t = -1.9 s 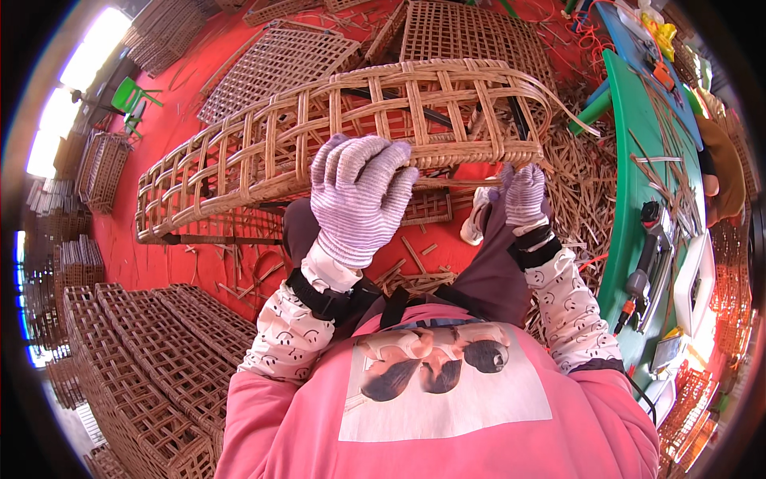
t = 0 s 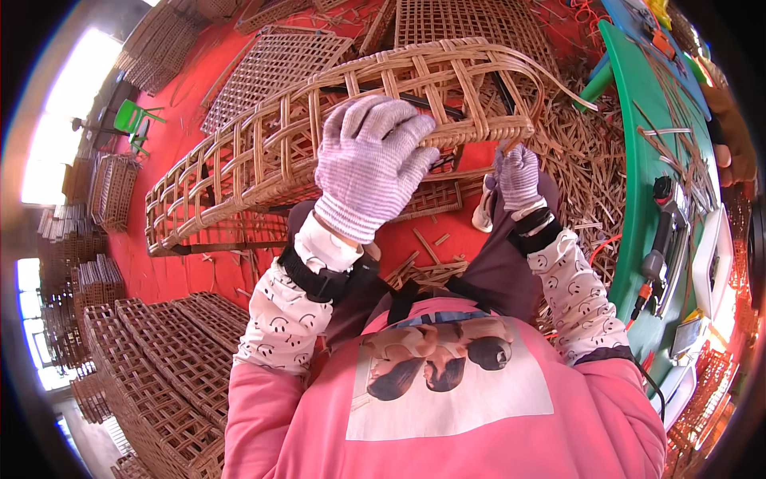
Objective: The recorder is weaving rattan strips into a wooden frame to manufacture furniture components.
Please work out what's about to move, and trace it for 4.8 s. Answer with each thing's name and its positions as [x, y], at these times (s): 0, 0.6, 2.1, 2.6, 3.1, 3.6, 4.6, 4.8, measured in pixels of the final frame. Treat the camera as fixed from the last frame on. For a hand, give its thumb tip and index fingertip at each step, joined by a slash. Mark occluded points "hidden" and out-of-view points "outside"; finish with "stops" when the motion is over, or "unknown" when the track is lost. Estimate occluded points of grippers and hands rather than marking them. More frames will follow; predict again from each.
woven rattan frame panel: [329, 134] [330, 108] [331, 105] [328, 85] [320, 103] [309, 128] [319, 230] [325, 254]
left hand: [426, 155]/[424, 125] [434, 132]/[409, 100] [420, 120]/[401, 94] [411, 95]/[393, 69] [418, 118]/[408, 85] [388, 148]/[393, 88] [428, 312]/[436, 266] [429, 333]/[441, 298]
right hand: [510, 136]/[499, 152] [490, 120]/[475, 131] [487, 123]/[476, 139] [482, 105]/[471, 126] [522, 135]/[518, 129] [516, 151]/[535, 122] [471, 229]/[479, 218] [482, 270]/[494, 264]

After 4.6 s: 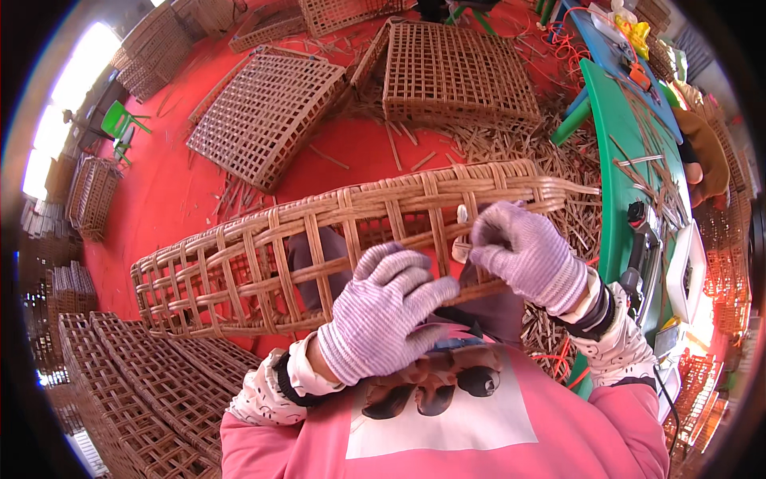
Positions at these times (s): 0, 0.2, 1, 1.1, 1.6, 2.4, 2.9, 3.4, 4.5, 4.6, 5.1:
woven rattan frame panel: [335, 251] [338, 276] [355, 267] [361, 251] [341, 187] [352, 269] [371, 294] [378, 294] [379, 279] [379, 277] [393, 260]
left hand: [439, 330]/[450, 286] [441, 350]/[453, 315] [421, 363]/[445, 336] [418, 336]/[441, 309] [420, 228]/[433, 199] [426, 349]/[447, 323] [440, 300]/[451, 257] [445, 303]/[456, 276] [459, 229]/[459, 194] [457, 227]/[458, 191] [453, 209]/[453, 182]
right hand: [478, 253]/[485, 243] [487, 289]/[498, 284] [497, 316]/[500, 311] [500, 280]/[496, 274] [490, 189]/[492, 174] [494, 324]/[492, 299] [517, 322]/[524, 290] [487, 299]/[504, 271] [488, 275]/[491, 248] [501, 262]/[506, 237] [617, 258]/[624, 244]

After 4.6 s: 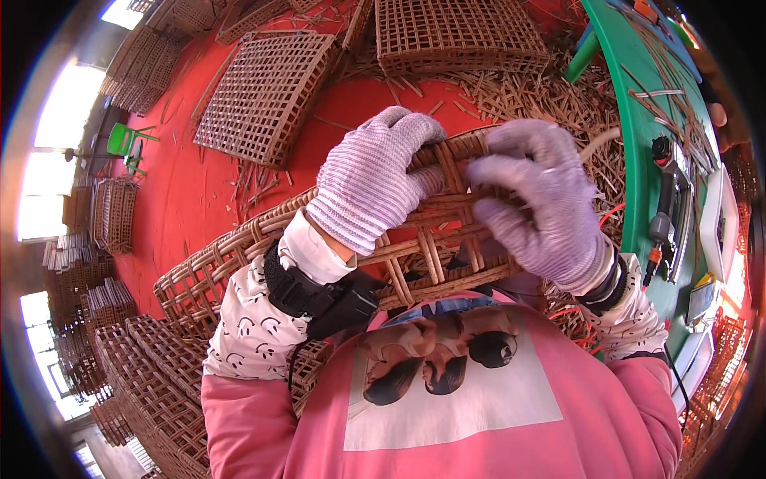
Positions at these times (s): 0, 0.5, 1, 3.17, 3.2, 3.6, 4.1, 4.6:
woven rattan frame panel: [353, 239] [373, 218] [382, 215] [377, 212] [379, 212] [407, 167] [361, 119] [396, 128]
left hand: [440, 174]/[434, 133] [434, 154]/[429, 125] [432, 145]/[431, 113] [425, 157]/[447, 120] [425, 157]/[445, 121] [391, 97]/[410, 71] [307, 54]/[309, 37] [336, 56]/[323, 46]
right hand: [490, 209]/[490, 178] [641, 201]/[647, 183] [688, 245]/[693, 235] [652, 358]/[655, 363] [652, 358]/[655, 362] [643, 266]/[649, 257] [555, 219]/[555, 222] [566, 207]/[567, 212]

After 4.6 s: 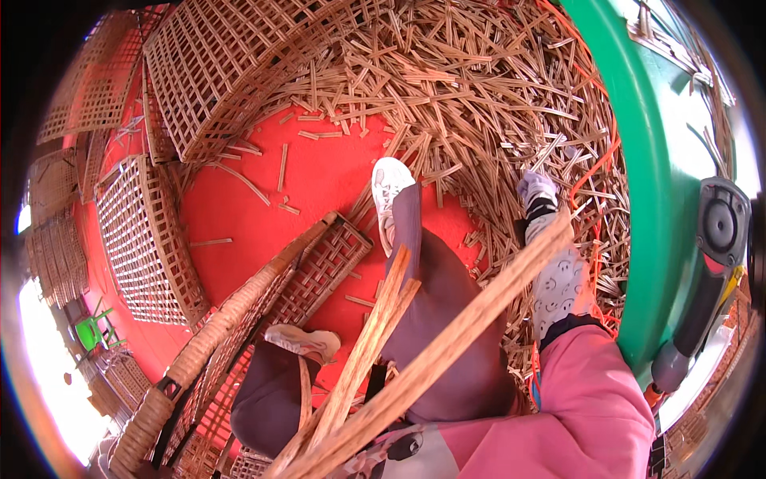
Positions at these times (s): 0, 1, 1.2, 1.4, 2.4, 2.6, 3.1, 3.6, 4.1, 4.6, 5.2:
woven rattan frame panel: [233, 353] outside outside outside [227, 360] [220, 425] [233, 441] [230, 376] [229, 348] [222, 447] outside
short rattan strip: hidden outside outside [540, 397] hidden hidden hidden hidden hidden hidden hidden
curved rattan strip: hidden hidden hidden hidden hidden hidden hidden hidden hidden [536, 362] outside
left hand: [136, 423]/[120, 409] outside outside outside [132, 442]/[125, 415] [162, 467]/[150, 437] [155, 456]/[145, 423] [263, 296]/[259, 266] [313, 219]/[304, 206] [150, 471]/[126, 432] outside
right hand: [517, 174]/[521, 179] outside outside [525, 429]/[531, 413] [458, 192]/[455, 181] [462, 241]/[468, 216] [529, 305]/[530, 304] [522, 277]/[519, 273] [512, 273]/[516, 274] [563, 347]/[544, 347] outside

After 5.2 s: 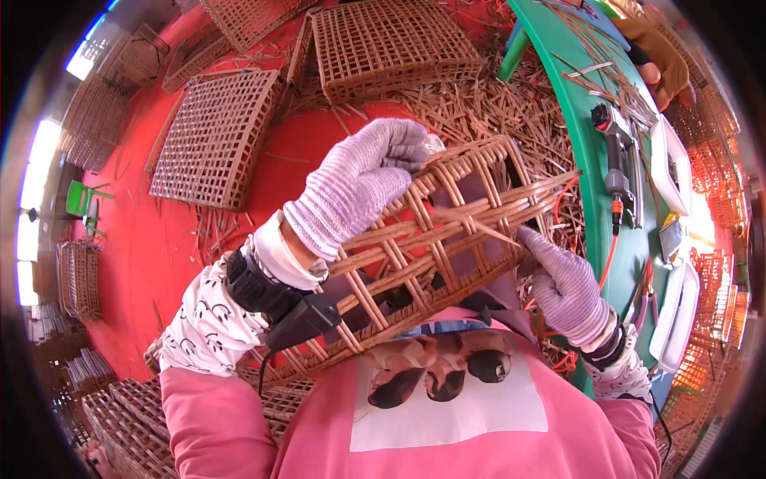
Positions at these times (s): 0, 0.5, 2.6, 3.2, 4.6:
woven rattan frame panel: [371, 269] [381, 268] [366, 295] [382, 300] [464, 206]
curved rattan strip: [500, 236] [510, 234] hidden [428, 235] [463, 310]
pink-handled pruning shears: [646, 299] [646, 299] hidden [528, 188] [636, 342]
left hand: [399, 180]/[422, 133] [418, 193]/[441, 159] [441, 172]/[463, 170] [462, 176]/[477, 186] [394, 193]/[405, 184]
right hand: [544, 274]/[523, 236] [540, 285]/[538, 263] [646, 289]/[652, 277] [542, 215]/[535, 169] [633, 336]/[642, 343]

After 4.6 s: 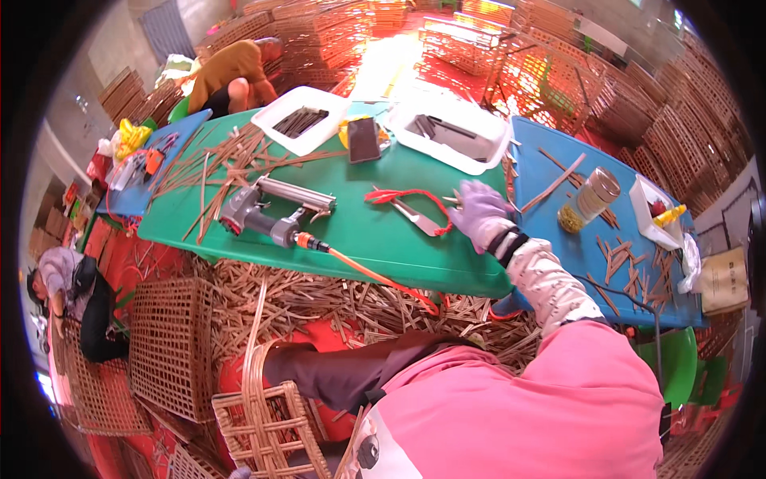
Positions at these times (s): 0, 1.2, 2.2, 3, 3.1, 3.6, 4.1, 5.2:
woven rattan frame panel: [266, 431] hidden [309, 397] [265, 410] [260, 411] [238, 416] [244, 434] outside
curved rattan strip: [351, 443] hidden hidden hidden hidden hidden hidden outside
long flat metal blade: hidden hidden hidden [676, 253] [674, 252] [678, 262] [706, 204] hidden
left hand: outside/[245, 468] [244, 467]/[241, 452] [234, 467]/[232, 458] [192, 461]/[177, 456] [189, 462]/[175, 457] [196, 457]/[187, 455] [200, 456]/[192, 452] outside/[224, 473]
right hand: [452, 209]/[466, 192] [304, 394]/[294, 386] [637, 249]/[634, 247] [666, 254]/[670, 253] [667, 251]/[670, 251] [679, 276]/[675, 280] [717, 239]/[713, 236] unknown

